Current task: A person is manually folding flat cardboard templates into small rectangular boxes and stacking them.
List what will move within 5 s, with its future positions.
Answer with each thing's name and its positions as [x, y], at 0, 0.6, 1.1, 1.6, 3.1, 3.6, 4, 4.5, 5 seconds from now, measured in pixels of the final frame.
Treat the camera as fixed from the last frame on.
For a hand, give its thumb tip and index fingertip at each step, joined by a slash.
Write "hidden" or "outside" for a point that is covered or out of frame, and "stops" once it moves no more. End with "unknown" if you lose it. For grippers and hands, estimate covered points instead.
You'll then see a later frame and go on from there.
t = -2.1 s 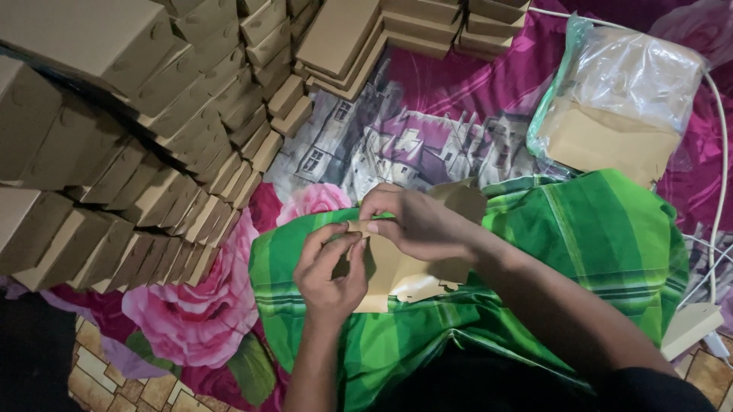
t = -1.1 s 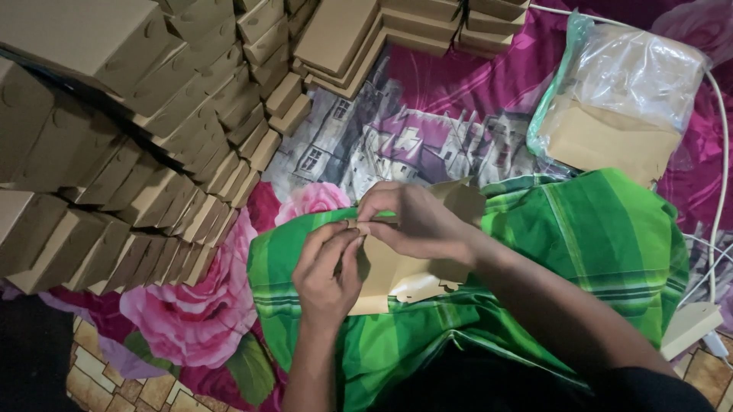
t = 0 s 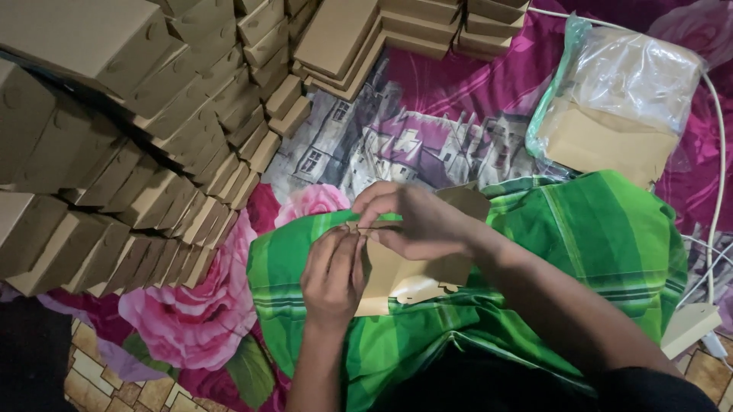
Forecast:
brown cardboard box template: [410, 256] [403, 261] [375, 249] [391, 242] [435, 269] [423, 268] stops
left hand: [363, 238]/[359, 236] [352, 231]/[353, 223] [297, 230]/[304, 223] [304, 231]/[309, 224] [419, 226]/[420, 225] [407, 224]/[409, 226] [406, 221]/[407, 223] [405, 228]/[403, 226] [406, 224]/[404, 231]
right hand: [376, 234]/[363, 231] [373, 237]/[356, 230] [446, 173]/[453, 141] [435, 216]/[434, 192] [435, 209]/[430, 210] [434, 206]/[423, 214] [434, 211]/[428, 218] [434, 218]/[428, 219] [429, 217]/[425, 223]

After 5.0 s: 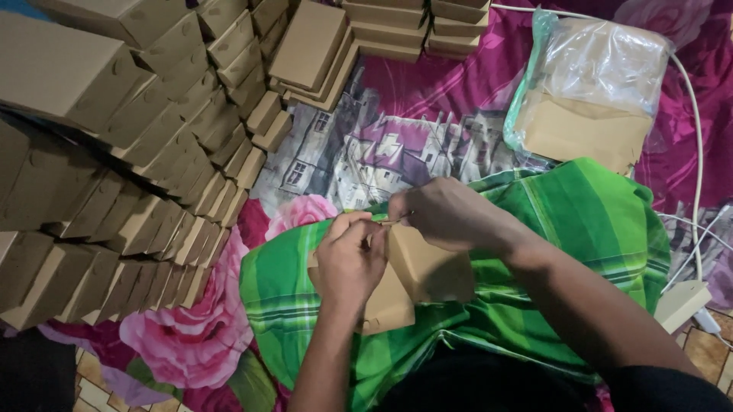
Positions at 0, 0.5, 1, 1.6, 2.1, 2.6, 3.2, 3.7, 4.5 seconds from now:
brown cardboard box template: [399, 272] [397, 273] [394, 272] [368, 218] [386, 214] [374, 206] [412, 224] [434, 240] [412, 230]
left hand: [381, 229]/[379, 236] [385, 228]/[384, 226] [384, 225]/[384, 223] [310, 218]/[303, 212] [329, 215]/[329, 214] [331, 215]/[297, 202] [371, 221]/[361, 193] [365, 226]/[369, 220] [357, 234]/[349, 219]
right hand: [400, 220]/[398, 227] [401, 226]/[400, 232] [401, 231]/[407, 221] [430, 238]/[435, 190] [445, 180]/[448, 171] [413, 196]/[419, 159] [433, 193]/[424, 187] [397, 225]/[410, 234] [361, 221]/[352, 219]

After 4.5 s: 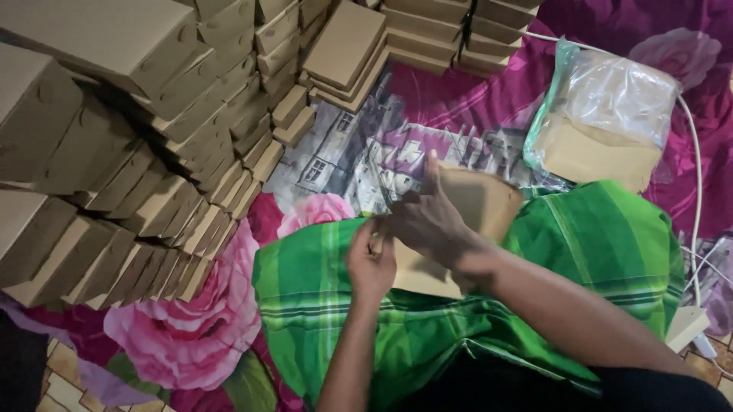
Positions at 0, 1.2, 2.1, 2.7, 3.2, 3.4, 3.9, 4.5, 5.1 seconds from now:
brown cardboard box template: [447, 235] [443, 247] [445, 231] [446, 232] [454, 236] [453, 240] [455, 239] [470, 247] [469, 271]
left hand: [387, 234]/[380, 219] [388, 232]/[385, 226] [393, 236]/[394, 232] [401, 237]/[401, 232] [403, 239]/[398, 227] [406, 238]/[403, 231] [407, 237]/[414, 237] [410, 208]/[406, 192] [418, 211]/[424, 197]
right hand: [397, 221]/[387, 219] [418, 228]/[405, 224] [408, 226]/[406, 225] [413, 223]/[411, 226] [411, 227]/[415, 223] [412, 225]/[411, 219] [421, 224]/[425, 220] [487, 194]/[487, 195] [466, 207]/[447, 198]

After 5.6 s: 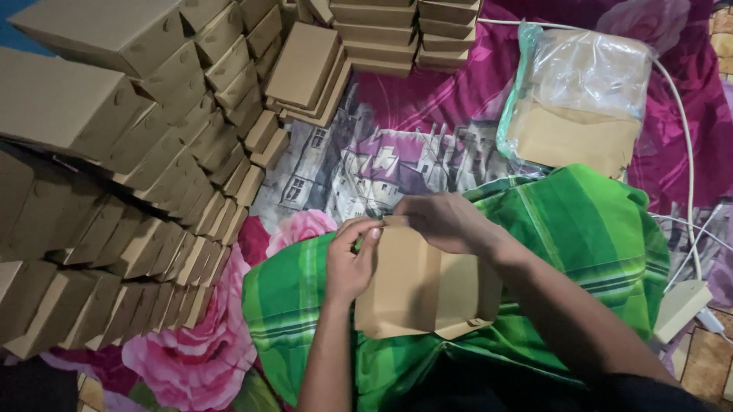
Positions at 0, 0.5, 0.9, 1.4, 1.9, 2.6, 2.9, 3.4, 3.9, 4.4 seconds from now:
brown cardboard box template: [426, 280] [429, 283] [428, 285] [430, 288] [434, 288] [418, 248] [415, 271] [430, 276] stops
left hand: [375, 229]/[381, 223] [384, 231]/[385, 231] [378, 233]/[379, 235] [379, 230]/[371, 214] [380, 232]/[383, 228] [346, 237]/[332, 221] [348, 237]/[342, 219] [371, 238]/[367, 227] stops
right hand: [401, 219]/[397, 222] [393, 222]/[396, 229] [392, 224]/[393, 232] [393, 228]/[402, 234] [389, 230]/[403, 231] [451, 182]/[461, 185] [455, 217]/[445, 202] [422, 236]/[410, 210] [391, 235]/[390, 229] [385, 230]/[389, 223]

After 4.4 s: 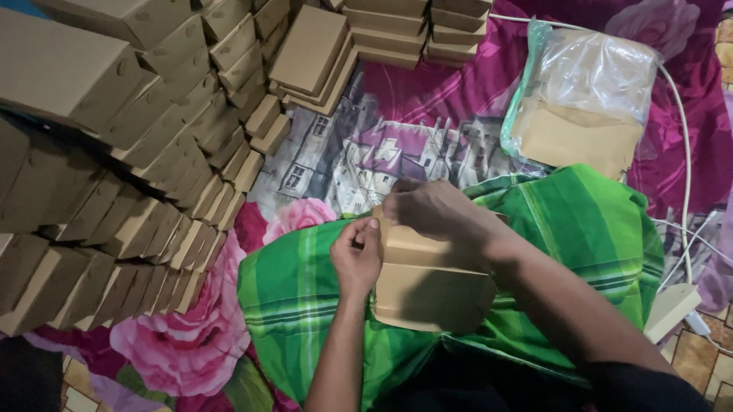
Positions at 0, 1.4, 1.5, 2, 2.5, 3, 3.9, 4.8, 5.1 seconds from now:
brown cardboard box template: [433, 268] [436, 271] [435, 271] [437, 270] [410, 221] [431, 177] [395, 165] [410, 166] [412, 176]
left hand: [373, 225]/[373, 220] [379, 227]/[379, 223] [379, 225]/[380, 222] [384, 217]/[387, 216] [345, 197]/[342, 187] [354, 179]/[351, 164] [378, 183]/[343, 176] [376, 192]/[366, 174] [375, 189]/[378, 180]
right hand: [389, 220]/[393, 213] [400, 213]/[392, 198] [401, 213]/[394, 201] [396, 209]/[393, 198] [458, 205]/[449, 150] [483, 146]/[491, 121] [433, 201]/[455, 166] [453, 190]/[454, 175] [454, 184]/[450, 174]

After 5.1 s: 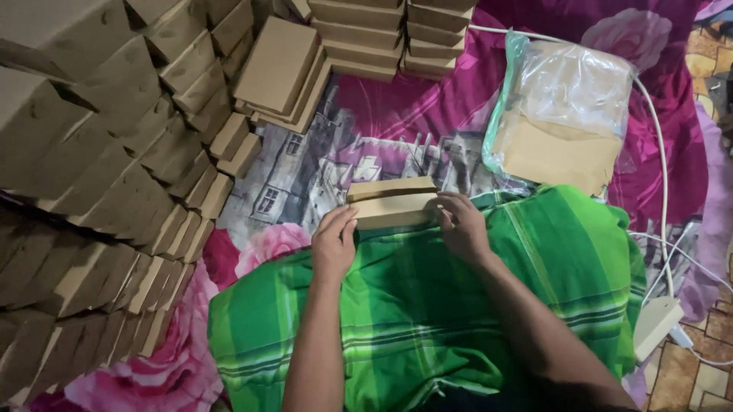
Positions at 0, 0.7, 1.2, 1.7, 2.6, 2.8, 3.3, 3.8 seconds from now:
brown cardboard box template: [393, 203] [393, 206] [395, 206] [392, 208] [394, 208] [393, 209] [400, 232] [374, 194]
left hand: [354, 219]/[357, 209] [357, 223]/[365, 212] [360, 222]/[356, 209] [357, 218]/[355, 206] [353, 223]/[366, 209] [355, 216]/[356, 196] [351, 214]/[353, 203] [318, 203]/[316, 195]
right hand: [437, 209]/[432, 199] [431, 214]/[426, 202] [438, 211]/[427, 202] [435, 207]/[430, 201] [434, 206]/[428, 197] [441, 212]/[434, 185] [441, 201]/[436, 191] [410, 235]/[419, 204]

